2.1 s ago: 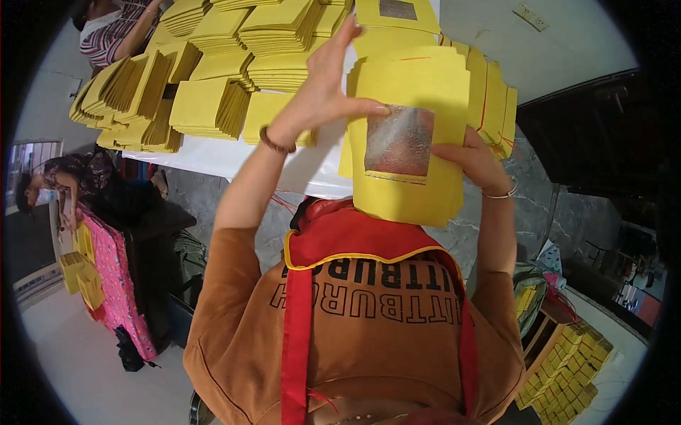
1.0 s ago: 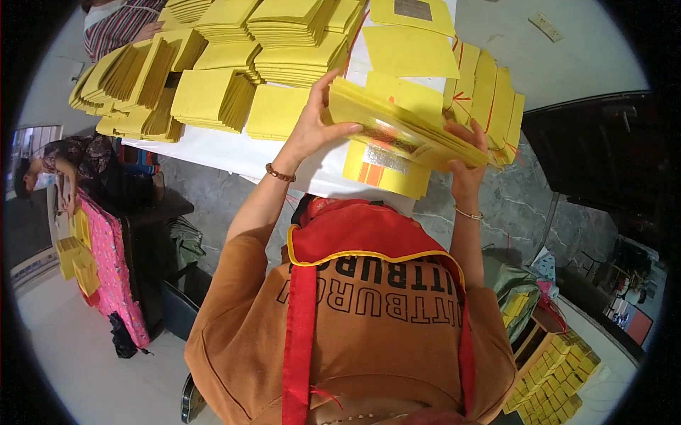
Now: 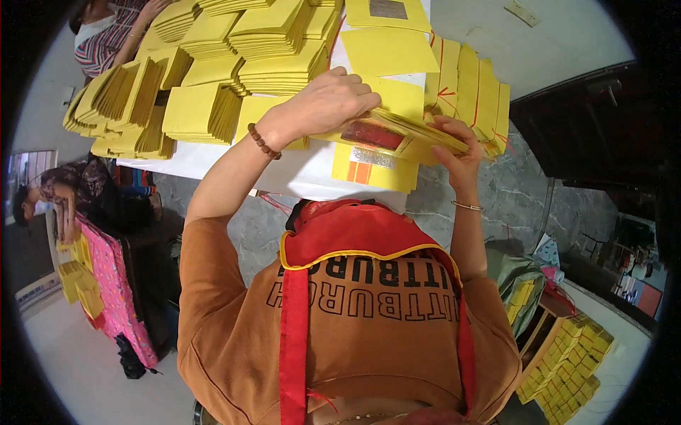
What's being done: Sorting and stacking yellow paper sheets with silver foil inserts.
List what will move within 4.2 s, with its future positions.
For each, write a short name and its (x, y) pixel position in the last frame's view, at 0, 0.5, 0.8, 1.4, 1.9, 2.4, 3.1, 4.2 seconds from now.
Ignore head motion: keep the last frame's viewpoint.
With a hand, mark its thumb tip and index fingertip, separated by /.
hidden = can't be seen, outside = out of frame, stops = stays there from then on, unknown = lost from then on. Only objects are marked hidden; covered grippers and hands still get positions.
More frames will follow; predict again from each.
stack of yellow sheets with silver foil square: (389, 127) (389, 136) (380, 140) (377, 113) (381, 121) (387, 90) (387, 127) (397, 99)
left hand: (363, 114)/(366, 103) (351, 110)/(354, 95) (335, 109)/(337, 97) (345, 117)/(346, 95) (367, 120)/(371, 83) (348, 113)/(344, 91) (342, 128)/(337, 91) (357, 115)/(351, 96)
right hand: (435, 146)/(443, 129) (453, 129)/(451, 119) (427, 136)/(436, 120) (431, 129)/(441, 125) (425, 122)/(421, 107) (450, 117)/(448, 98) (429, 139)/(435, 124) (427, 124)/(424, 107)

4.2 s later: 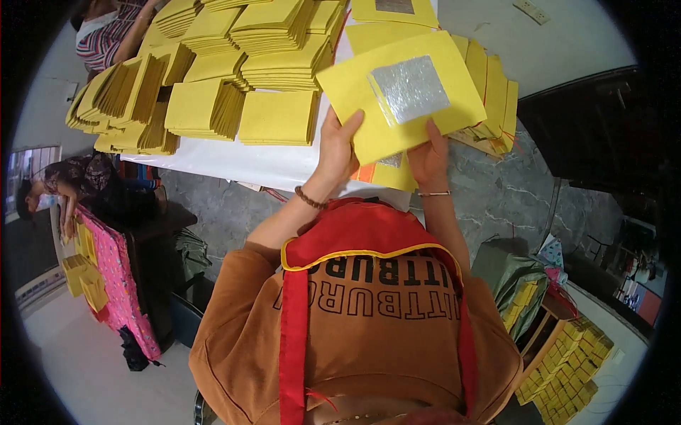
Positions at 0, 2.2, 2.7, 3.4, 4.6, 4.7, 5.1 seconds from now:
stack of yellow sheets with silver foil square: (402, 96) (387, 152) (387, 127) (382, 128) (392, 124) (389, 125) (386, 128)
left hand: (361, 112)/(356, 92) (361, 165)/(371, 153) (356, 139)/(355, 138) (352, 127)/(350, 135) (390, 148)/(397, 123) (385, 146)/(393, 123) (390, 160)/(398, 134)
right hand: (433, 121)/(430, 104) (417, 174)/(415, 159) (410, 151)/(413, 137) (409, 148)/(415, 137) (385, 170)/(398, 144) (385, 170)/(396, 144) (401, 165)/(407, 139)

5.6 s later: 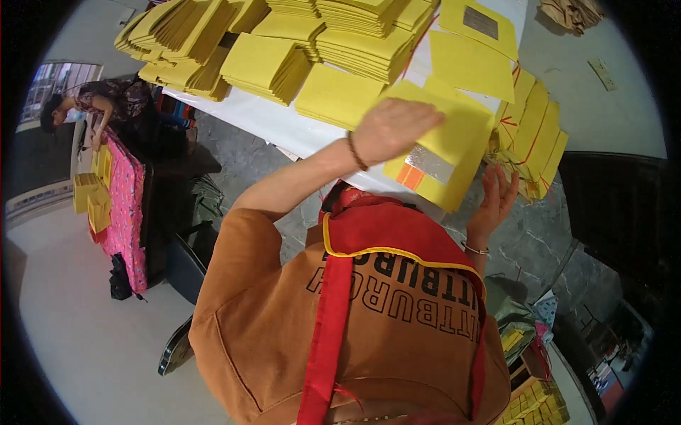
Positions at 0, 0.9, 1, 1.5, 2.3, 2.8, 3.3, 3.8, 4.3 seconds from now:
stack of yellow sheets with silver foil square: (438, 125) (343, 97) (345, 97) (340, 92) stops
batch of yellow foil sheets with orange print: (431, 166) (431, 166) (431, 166) (431, 166) (431, 166) (431, 166) (431, 166) (450, 146) (448, 147)
left hand: (417, 137)/(438, 119) (332, 123)/(350, 98) (333, 123)/(351, 97) (379, 136)/(384, 97) (415, 136)/(409, 113) (397, 126)/(399, 114) (400, 190)/(420, 169) (410, 178)/(421, 170) (412, 165)/(410, 161)
right hand: (497, 184)/(514, 170) (480, 181)/(480, 170) (481, 181)/(481, 170) (485, 183)/(483, 166) (495, 187)/(480, 160) (492, 184)/(477, 161) (447, 190)/(447, 178) (460, 180)/(451, 177) (468, 189)/(456, 174)

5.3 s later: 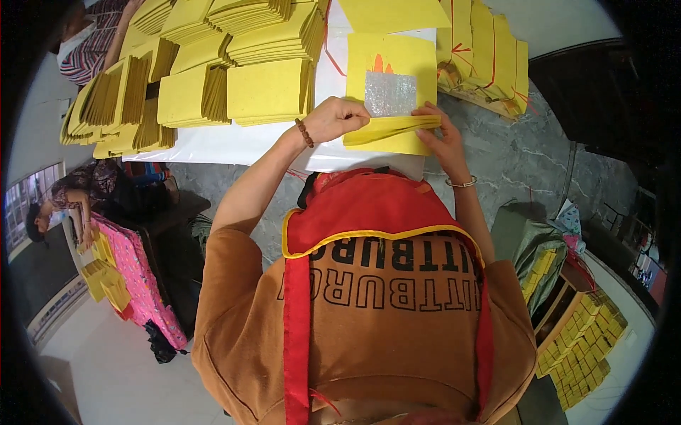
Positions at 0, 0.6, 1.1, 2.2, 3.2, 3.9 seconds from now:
left hand: (363, 122)/(364, 124) (365, 128)/(365, 126) (372, 127)/(368, 126) (366, 117)/(365, 122) (368, 157)/(390, 132) (364, 127)/(366, 116)
right hand: (419, 131)/(419, 113) (417, 138)/(418, 111) (420, 132)/(430, 105) (431, 148)/(433, 131) (445, 141)/(439, 128) (455, 106)/(432, 100)

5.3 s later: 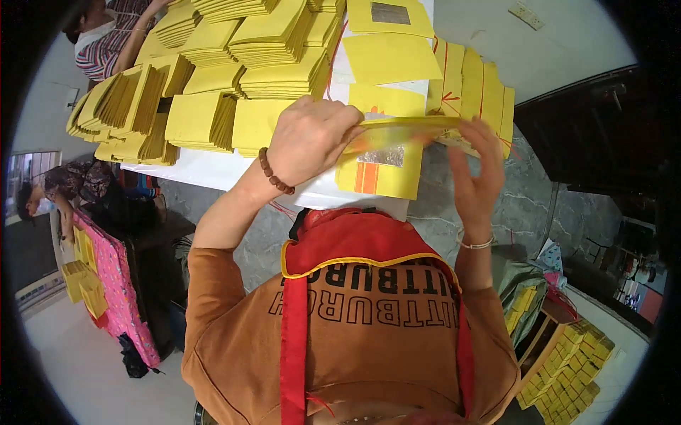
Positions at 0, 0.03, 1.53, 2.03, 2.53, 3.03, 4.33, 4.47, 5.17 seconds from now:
batch of yellow foil sheets with orange print: (399, 130) (399, 125) (443, 157) (436, 156) (428, 155) (422, 145) (419, 151) (417, 149) (412, 147)
plain yellow sheet: (390, 58) (390, 58) (399, 48) (412, 44) (399, 67) stops
single yellow sheet with silver foil square: hidden hidden hidden hidden hidden hidden (387, 97) (379, 91) (407, 140)
left hand: (360, 136)/(357, 129) (359, 131)/(353, 125) (390, 62)/(390, 45) (382, 50)/(394, 42) (390, 76)/(388, 73) (438, 180)/(440, 140) (364, 86)/(365, 91) (357, 77)/(357, 83) (425, 161)/(417, 156)
right hand: (452, 153)/(459, 126) (459, 154)/(471, 128) (478, 167)/(465, 154) unknown

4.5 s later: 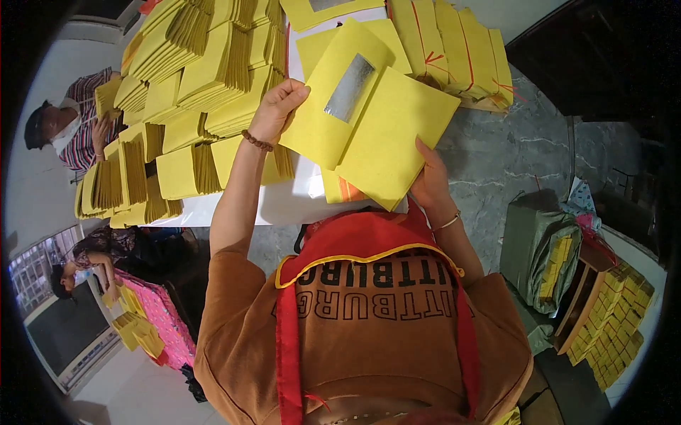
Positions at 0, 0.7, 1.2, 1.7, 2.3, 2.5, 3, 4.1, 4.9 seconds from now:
single yellow sheet with silver foil square: (335, 93) (384, 132) (382, 134) (383, 134) (381, 132) (381, 133) (381, 133) (379, 134) (341, 95)
left hand: (306, 89)/(309, 94) (407, 152)/(398, 147) (412, 159)/(402, 141) (409, 160)/(403, 138) (410, 163)/(405, 142) (409, 163)/(405, 143) (404, 163)/(402, 146) (402, 160)/(393, 151) (312, 85)/(313, 88)
right hand: (420, 139)/(407, 128) (417, 138)/(402, 130) (415, 140)/(398, 130) (415, 140)/(398, 129) stops

